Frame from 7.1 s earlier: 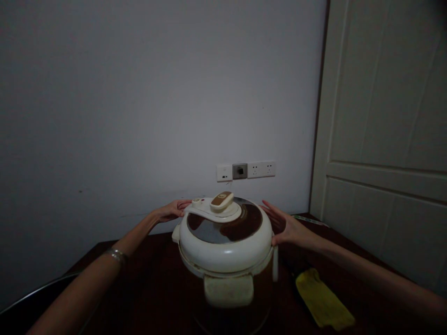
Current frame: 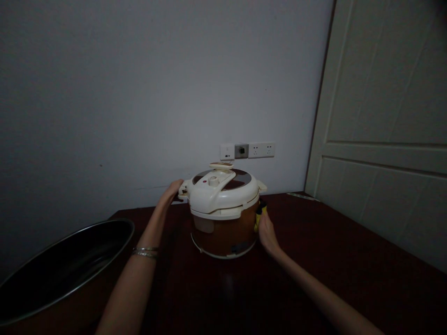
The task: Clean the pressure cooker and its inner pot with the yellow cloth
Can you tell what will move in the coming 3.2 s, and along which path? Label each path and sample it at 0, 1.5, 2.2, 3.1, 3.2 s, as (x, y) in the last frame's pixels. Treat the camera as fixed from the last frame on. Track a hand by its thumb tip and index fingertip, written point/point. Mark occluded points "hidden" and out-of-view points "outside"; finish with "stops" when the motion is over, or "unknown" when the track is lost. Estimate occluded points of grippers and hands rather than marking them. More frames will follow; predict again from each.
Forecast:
yellow cloth with black trim: (261, 216) (232, 250) (247, 245) (248, 253) (248, 253)
right hand: (261, 215)/(256, 205) (237, 260)/(223, 254) (255, 253)/(241, 250) unknown

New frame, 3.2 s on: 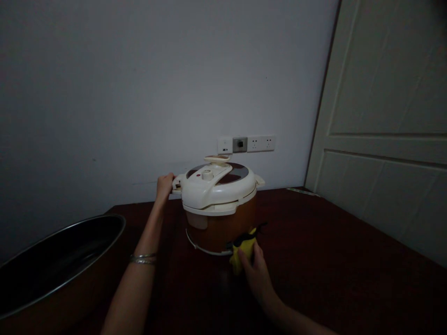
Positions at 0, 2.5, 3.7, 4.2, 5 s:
yellow cloth with black trim: (244, 249) (182, 228) (178, 204) (201, 201) (187, 184)
right hand: (242, 250)/(246, 236) (210, 287)/(205, 288) (208, 288)/(203, 291) (208, 287)/(200, 292) (210, 288)/(200, 294)

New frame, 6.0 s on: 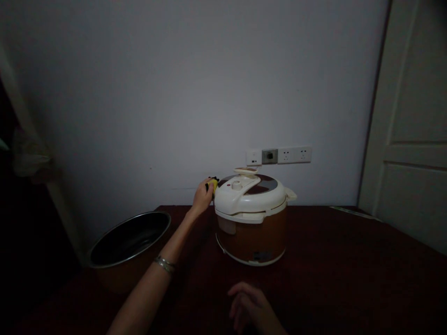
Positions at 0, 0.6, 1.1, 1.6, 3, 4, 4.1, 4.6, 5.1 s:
yellow cloth with black trim: (212, 184) (209, 189) (208, 190) (204, 193) (221, 181) (277, 202) (279, 217) (249, 252) (243, 243)
left hand: (212, 183)/(213, 180) (205, 184)/(209, 187) (208, 187)/(211, 188) (201, 186)/(207, 191) (219, 174)/(226, 179) (297, 236)/(294, 213) (296, 252)/(294, 230) (246, 275)/(264, 273) (244, 267)/(261, 261)
right hand: (236, 291)/(228, 296) (236, 292)/(229, 297) (232, 294)/(229, 297) (232, 294)/(228, 298) (229, 299)/(226, 300) (230, 320)/(226, 320) (231, 332)/(229, 334) outside outside

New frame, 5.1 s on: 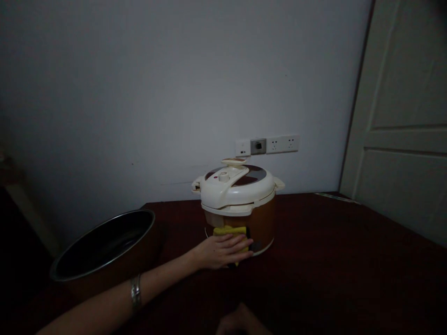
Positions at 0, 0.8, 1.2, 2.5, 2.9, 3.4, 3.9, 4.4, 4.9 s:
yellow cloth with black trim: (232, 236) (275, 205) (244, 235) (204, 235) (223, 277) (278, 237) (233, 212) (231, 213) (254, 191)
left hand: (233, 261)/(251, 253) (287, 225)/(284, 213) (250, 263)/(265, 248) (200, 222)/(207, 228) (210, 250)/(222, 256) (213, 193)/(215, 180) (209, 178)/(212, 173) stops

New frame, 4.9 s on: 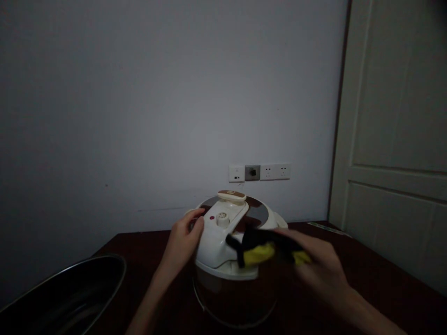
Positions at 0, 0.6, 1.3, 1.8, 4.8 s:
yellow cloth with black trim: (265, 248) (213, 205) (213, 246) (217, 247) (222, 272)
left hand: (203, 217)/(206, 211) (184, 212)/(186, 207) (188, 215)/(191, 220) stops
right hand: (285, 246)/(268, 232) (216, 207)/(215, 208) (194, 268)/(198, 269) (202, 282)/(194, 265) (212, 309)/(191, 290)

